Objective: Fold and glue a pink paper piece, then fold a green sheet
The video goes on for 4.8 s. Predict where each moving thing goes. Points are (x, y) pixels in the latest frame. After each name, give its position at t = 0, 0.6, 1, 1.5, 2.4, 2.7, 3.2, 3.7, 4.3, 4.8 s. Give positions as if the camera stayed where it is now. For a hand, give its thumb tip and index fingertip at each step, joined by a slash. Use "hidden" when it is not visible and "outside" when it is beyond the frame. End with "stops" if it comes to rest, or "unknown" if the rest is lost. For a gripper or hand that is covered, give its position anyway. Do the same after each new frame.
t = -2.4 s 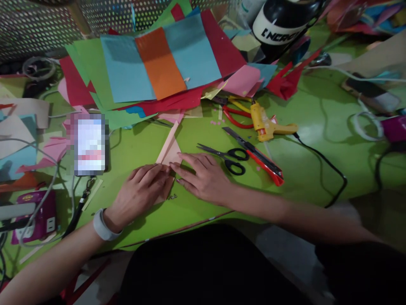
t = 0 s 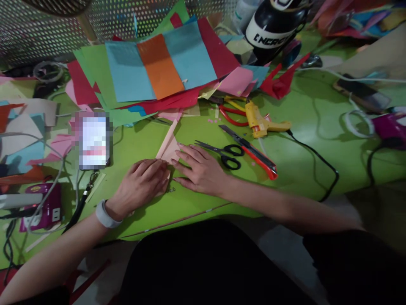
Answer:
folded pale pink paper piece: (164, 162) (163, 163) (164, 162) (164, 162) (161, 168) (161, 168) (162, 174) (158, 172) (176, 176) (177, 175)
left hand: (164, 179)/(169, 170) (165, 179)/(168, 170) (164, 178)/(168, 171) (164, 181)/(167, 172) (162, 168)/(157, 161) (159, 163)/(150, 159) (161, 193)/(169, 184) (144, 196)/(156, 185) (162, 183)/(164, 177) (159, 182)/(166, 180)
right hand: (175, 180)/(172, 164) (167, 169)/(176, 171) (171, 166)/(179, 171) (175, 165)/(185, 168) (174, 169)/(182, 169) (174, 166)/(182, 169) (164, 173)/(171, 173) (172, 155)/(169, 160) (181, 172)/(182, 172) (175, 171)/(177, 171)

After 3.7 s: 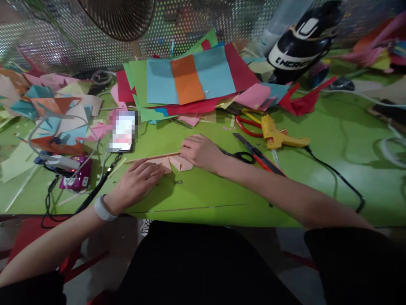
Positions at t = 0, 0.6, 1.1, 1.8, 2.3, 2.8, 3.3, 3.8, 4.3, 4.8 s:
folded pale pink paper piece: (171, 162) (186, 168) (187, 167) (182, 162) (185, 163) stops
left hand: (155, 179)/(167, 172) (172, 171)/(175, 167) (170, 169)/(176, 170) (169, 167)/(174, 166) (175, 165)/(177, 162) (175, 161)/(175, 161) (175, 159)/(175, 160) (174, 161)/(174, 159) (172, 160)/(171, 159) (174, 160)/(170, 158)
right hand: (185, 150)/(181, 155) (190, 164)/(192, 166) (186, 164)/(187, 165) (178, 170)/(181, 166) (180, 164)/(180, 166) (190, 162)/(186, 162) (189, 165)/(185, 164) (187, 168)/(180, 163) stops

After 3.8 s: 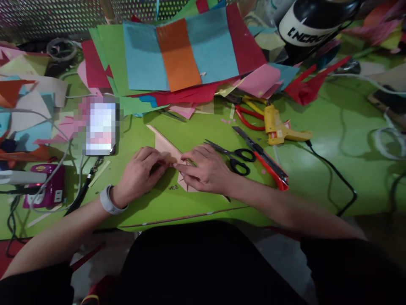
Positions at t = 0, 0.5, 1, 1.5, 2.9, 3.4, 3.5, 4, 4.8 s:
left hand: (166, 165)/(166, 162) (164, 163)/(162, 162) (167, 163)/(161, 160) (168, 162)/(163, 161) (166, 162)/(162, 161) (165, 161)/(163, 160) (165, 162)/(163, 160) (161, 164)/(160, 161) (174, 169)/(162, 177)
right hand: (182, 173)/(174, 167) (180, 173)/(172, 165) (179, 174)/(173, 164) (182, 159)/(179, 134) (173, 160)/(175, 130) (170, 164)/(175, 130) (171, 165)/(173, 130) (175, 165)/(170, 130) (176, 166)/(172, 131)

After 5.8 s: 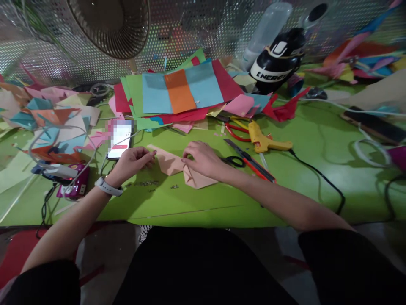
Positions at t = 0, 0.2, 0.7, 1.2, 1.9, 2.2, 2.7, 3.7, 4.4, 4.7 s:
folded pale pink paper piece: (183, 166) (183, 164) (179, 169) (178, 169) (177, 170) (178, 170) (180, 169) (183, 168) (179, 172) (183, 176)
left hand: (157, 154)/(154, 160) (166, 158)/(164, 149) (166, 164)/(168, 163) (179, 183)/(184, 179) (177, 184)/(181, 179) (177, 184)/(180, 179) (180, 185)/(186, 174) (178, 163)/(174, 162) (182, 169)/(177, 175) (183, 172)/(175, 177)
right hand: (182, 159)/(184, 160) (182, 157)/(182, 160) (183, 164)/(184, 161) (183, 163)/(182, 165) (189, 172)/(182, 172) (187, 172)/(180, 167) (191, 167)/(182, 162) (190, 166)/(188, 163) (192, 168)/(185, 161) (188, 169)/(192, 172)

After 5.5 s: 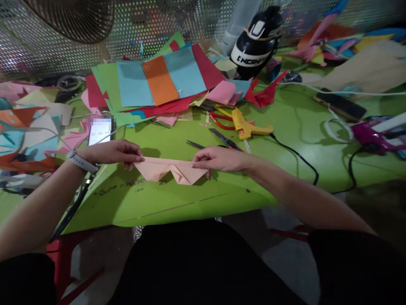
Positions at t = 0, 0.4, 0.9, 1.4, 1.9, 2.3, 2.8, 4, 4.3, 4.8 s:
folded pale pink paper piece: (171, 169) (171, 166) (161, 157) (166, 154) (163, 163) (167, 169) (167, 165) (167, 157) stops
left hand: (145, 165)/(137, 169) (145, 153)/(142, 156) (133, 156)/(129, 160) (169, 151)/(168, 154) (171, 160)/(162, 166) (167, 151)/(166, 146) (165, 169)/(168, 149) (172, 174)/(176, 151) (174, 180)/(176, 151) (172, 178)/(176, 151)
right hand: (191, 171)/(197, 173) (188, 172)/(194, 172) (189, 151)/(196, 153) (193, 140)/(199, 140) (200, 153)/(187, 148) (183, 178)/(178, 179) (186, 182)/(175, 179) (180, 177)/(184, 179) (177, 171)/(184, 174) (177, 167)/(185, 172)

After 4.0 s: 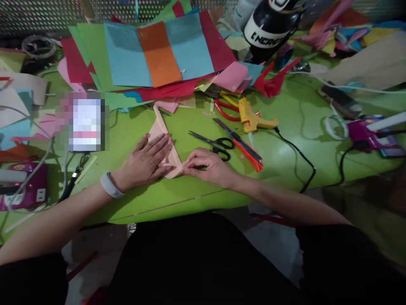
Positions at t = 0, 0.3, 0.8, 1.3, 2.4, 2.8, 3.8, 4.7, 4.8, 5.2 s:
right hand: (181, 172)/(184, 173) (177, 165)/(184, 168) (176, 160)/(184, 165) (176, 160)/(185, 166) (177, 160)/(185, 165) (177, 160)/(184, 165) (176, 161)/(184, 165) (175, 160)/(184, 160) stops

